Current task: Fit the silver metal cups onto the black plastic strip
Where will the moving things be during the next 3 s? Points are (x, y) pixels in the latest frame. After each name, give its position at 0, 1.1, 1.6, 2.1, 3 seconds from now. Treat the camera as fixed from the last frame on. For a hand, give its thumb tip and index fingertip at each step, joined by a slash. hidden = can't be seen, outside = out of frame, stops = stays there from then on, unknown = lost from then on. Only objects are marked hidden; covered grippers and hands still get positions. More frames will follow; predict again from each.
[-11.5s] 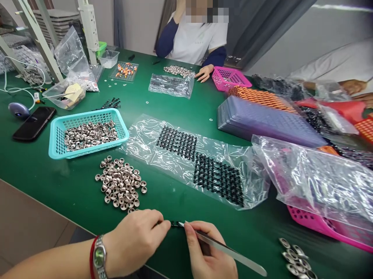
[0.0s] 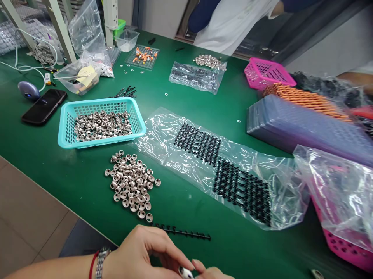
metal tweezers: hidden hidden hidden (235, 256) (222, 253)
black plastic strip: (181, 232) (181, 232) (181, 232) (181, 232) (174, 230)
left hand: outside/(199, 270) outside/(193, 274) outside/(191, 274) (115, 131)/(120, 116) (163, 232)/(171, 239)

